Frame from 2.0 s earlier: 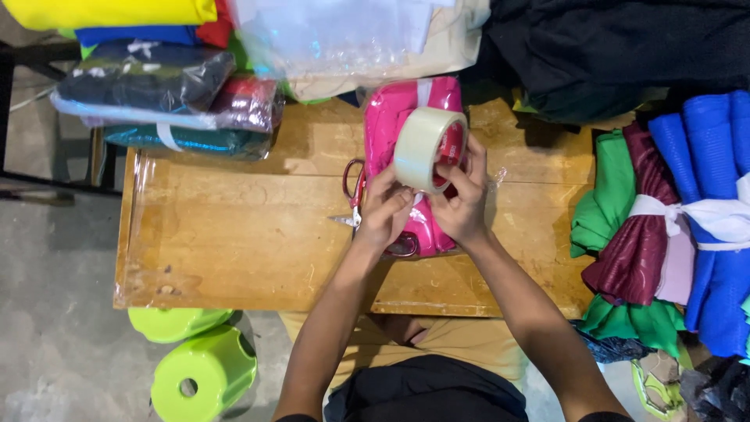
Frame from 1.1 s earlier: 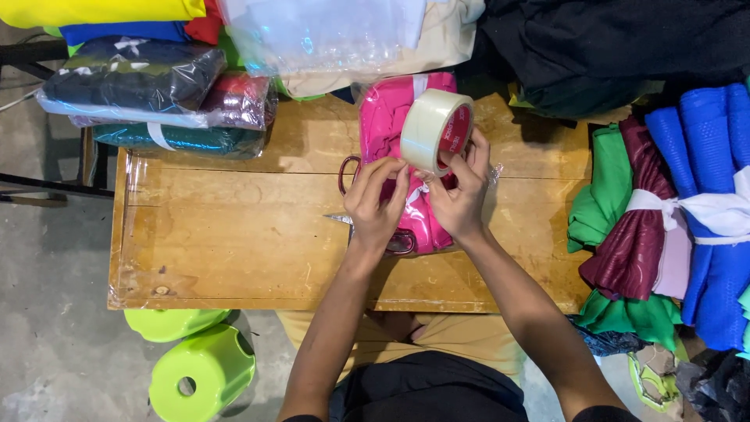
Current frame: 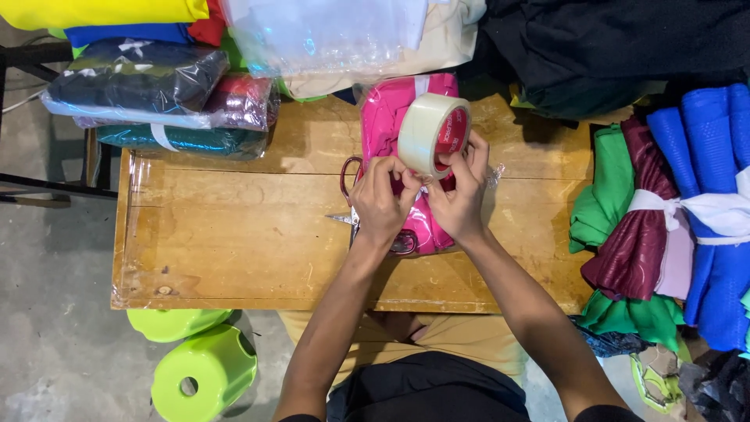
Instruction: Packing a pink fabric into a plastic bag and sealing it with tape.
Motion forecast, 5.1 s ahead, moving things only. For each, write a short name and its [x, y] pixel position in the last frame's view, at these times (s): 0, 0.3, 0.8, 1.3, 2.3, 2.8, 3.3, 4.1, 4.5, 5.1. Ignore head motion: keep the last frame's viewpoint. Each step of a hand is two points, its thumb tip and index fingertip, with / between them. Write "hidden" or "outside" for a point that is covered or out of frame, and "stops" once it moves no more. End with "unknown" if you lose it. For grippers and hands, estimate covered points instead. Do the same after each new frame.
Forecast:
left hand: [405, 168]/[403, 169] [408, 169]/[406, 170] [412, 166]/[411, 159] [407, 167]/[408, 163] [424, 181]/[427, 176] [419, 185]/[416, 176] [424, 173]/[419, 175] [395, 166]/[403, 176] [401, 161]/[404, 175] [405, 163]/[405, 174]
right hand: [415, 168]/[434, 165] [416, 167]/[432, 160] [417, 167]/[434, 155] [418, 169]/[432, 156] [423, 169]/[437, 158] [421, 169]/[433, 154] [419, 168]/[440, 163] [413, 173]/[435, 163] [412, 173]/[448, 162] [415, 166]/[451, 134]

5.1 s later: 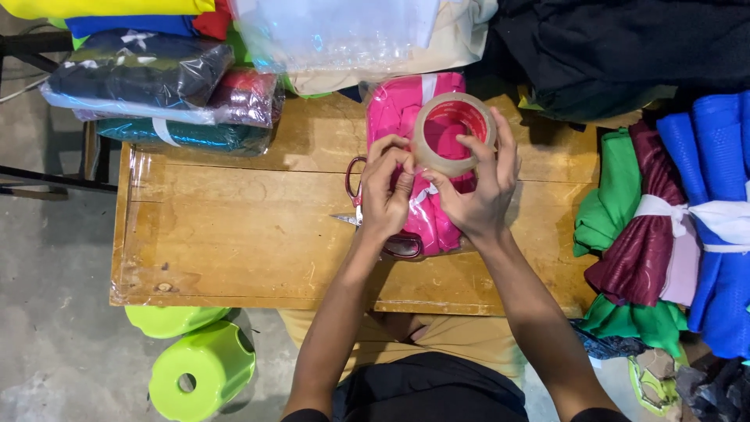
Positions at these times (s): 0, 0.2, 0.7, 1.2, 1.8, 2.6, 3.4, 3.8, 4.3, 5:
roll of clear tape with red core: [454, 134] [455, 129] [457, 128] [457, 124] [456, 127] [478, 127] [492, 143] [460, 151] [427, 168] [410, 184]
left hand: [412, 163]/[411, 175] [412, 169]/[413, 178] [407, 166]/[407, 174] [404, 163]/[404, 170] [400, 164]/[401, 167] [434, 166]/[438, 111] [449, 179]/[461, 132] [414, 175]/[405, 134] [392, 166]/[379, 123] [389, 190]/[429, 165]
right hand: [422, 167]/[460, 135] [420, 169]/[462, 132] [451, 164]/[462, 142] [441, 161]/[460, 131] [444, 162]/[483, 109] [479, 136]/[494, 84] [489, 147]/[500, 105] [465, 144]/[478, 110] [460, 186]/[482, 171] [409, 265]/[384, 241]

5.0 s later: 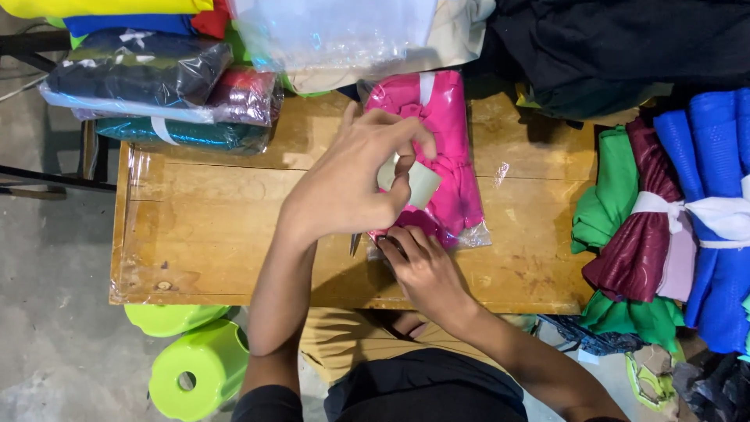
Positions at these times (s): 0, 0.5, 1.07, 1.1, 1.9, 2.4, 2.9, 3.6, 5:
roll of clear tape with red core: [410, 183] [402, 179] [402, 172] [403, 172] [398, 171] [396, 171] [407, 172] stops
red-handled scissors: [361, 234] [364, 232] [369, 236] [369, 238] [381, 270] [484, 227] [484, 206] [500, 169] [471, 168]
left hand: [390, 189]/[429, 164] [392, 177]/[412, 141] [373, 180]/[409, 135] [375, 181]/[409, 135] [363, 170]/[406, 139] [366, 170]/[405, 138] [391, 170]/[424, 141] [395, 148]/[420, 138] [410, 135]/[431, 129]
right hand: [409, 264]/[384, 240] [421, 258]/[405, 243] [381, 287]/[386, 236] [383, 286]/[386, 238] [411, 262]/[398, 250] [466, 243]/[479, 246] [473, 217]/[470, 186] [515, 187]/[497, 147] [463, 193]/[459, 146]

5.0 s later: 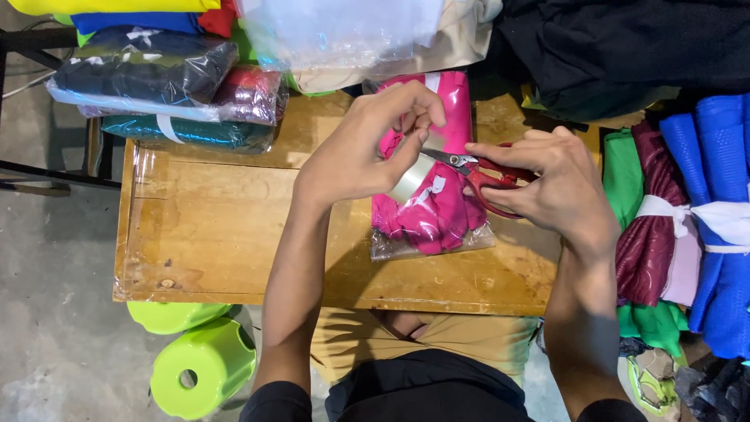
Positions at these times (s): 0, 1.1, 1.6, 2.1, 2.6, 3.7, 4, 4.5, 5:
roll of clear tape with red core: [411, 171] [377, 183] [349, 206] [332, 195] stops
red-handled scissors: [478, 169] [517, 172] [515, 201] stops
pink fabric in clear plastic bag: [428, 163] [428, 163] [426, 163] [425, 161] [427, 162] [435, 163] [452, 218] [447, 202] [472, 274]
strip of clear tape: hidden [311, 104] [286, 143] [354, 176] [427, 212] [422, 159] [416, 100] [414, 45] [435, 138]
left hand: [418, 134]/[439, 129] [348, 172]/[303, 131] [310, 186]/[275, 152] [347, 216]/[354, 220] [415, 255]/[426, 240] [409, 227]/[398, 183] [414, 226]/[370, 113] [414, 139]/[395, 40] [416, 285]/[415, 197]
right hand: [469, 193]/[466, 146] [508, 191]/[533, 159] [423, 252]/[466, 169] [449, 251]/[435, 222] [458, 241]/[460, 235] [499, 216]/[487, 210] [520, 215]/[509, 201] [488, 138]/[477, 135] [529, 273]/[520, 258]

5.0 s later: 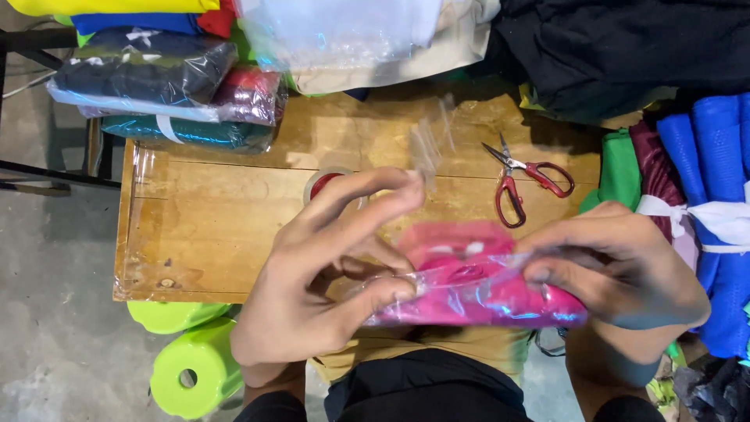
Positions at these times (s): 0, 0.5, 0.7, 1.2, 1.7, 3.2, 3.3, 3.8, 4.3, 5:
roll of clear tape with red core: [328, 190] [328, 190] [328, 190] [328, 190] [328, 190] [328, 190] [328, 190] [337, 198] [315, 192] [290, 186]
pink fabric in clear plastic bag: [469, 275] [437, 245] [436, 238] stops
strip of clear tape: [431, 141] [418, 101] [410, 97] [412, 99] hidden [348, 162] [347, 161] [334, 166] hidden hidden
left hand: [413, 286]/[412, 199] [402, 161]/[421, 105] [410, 160]/[422, 111] [395, 160]/[414, 117] [386, 148]/[404, 121] [347, 171]/[342, 151] [346, 174]/[341, 154] [340, 178]/[325, 152] [341, 166]/[345, 129] [408, 153]/[424, 142]
right hand: [525, 274]/[516, 259] [459, 163]/[453, 160] [453, 162]/[447, 148] [461, 164]/[460, 140] [461, 142]/[463, 138] [463, 156]/[457, 155] [463, 156]/[457, 155] [462, 157]/[457, 157] [462, 155]/[455, 153] [477, 145]/[474, 142]

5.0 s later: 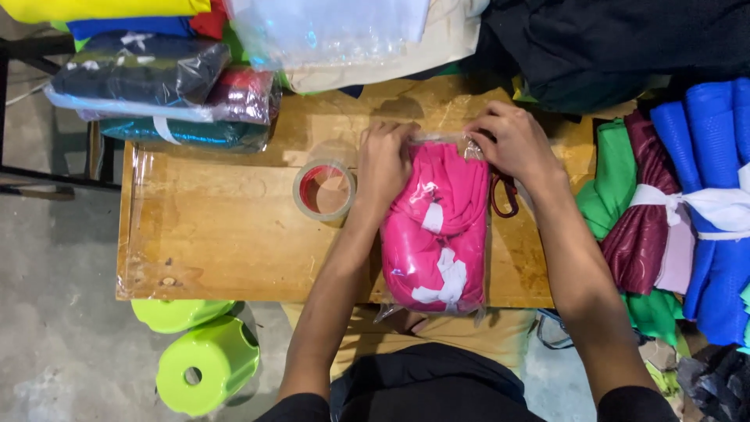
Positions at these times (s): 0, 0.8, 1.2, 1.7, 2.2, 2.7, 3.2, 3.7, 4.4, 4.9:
left hand: [403, 144]/[418, 133] [381, 139]/[391, 146] [384, 152]/[387, 151] [397, 153]/[396, 145] [387, 128]/[395, 130] [388, 135]/[387, 137] [378, 142]/[385, 151] [378, 145]/[380, 142] [376, 148]/[380, 142] [379, 147]/[373, 155]
right hand: [472, 135]/[469, 131] [468, 140]/[470, 141] [473, 141]/[468, 140] [468, 143]/[463, 130] [464, 125]/[461, 118] [470, 131]/[472, 128] [475, 139]/[473, 136] [474, 138]/[477, 136] [473, 135]/[470, 132] [477, 143]/[473, 144]

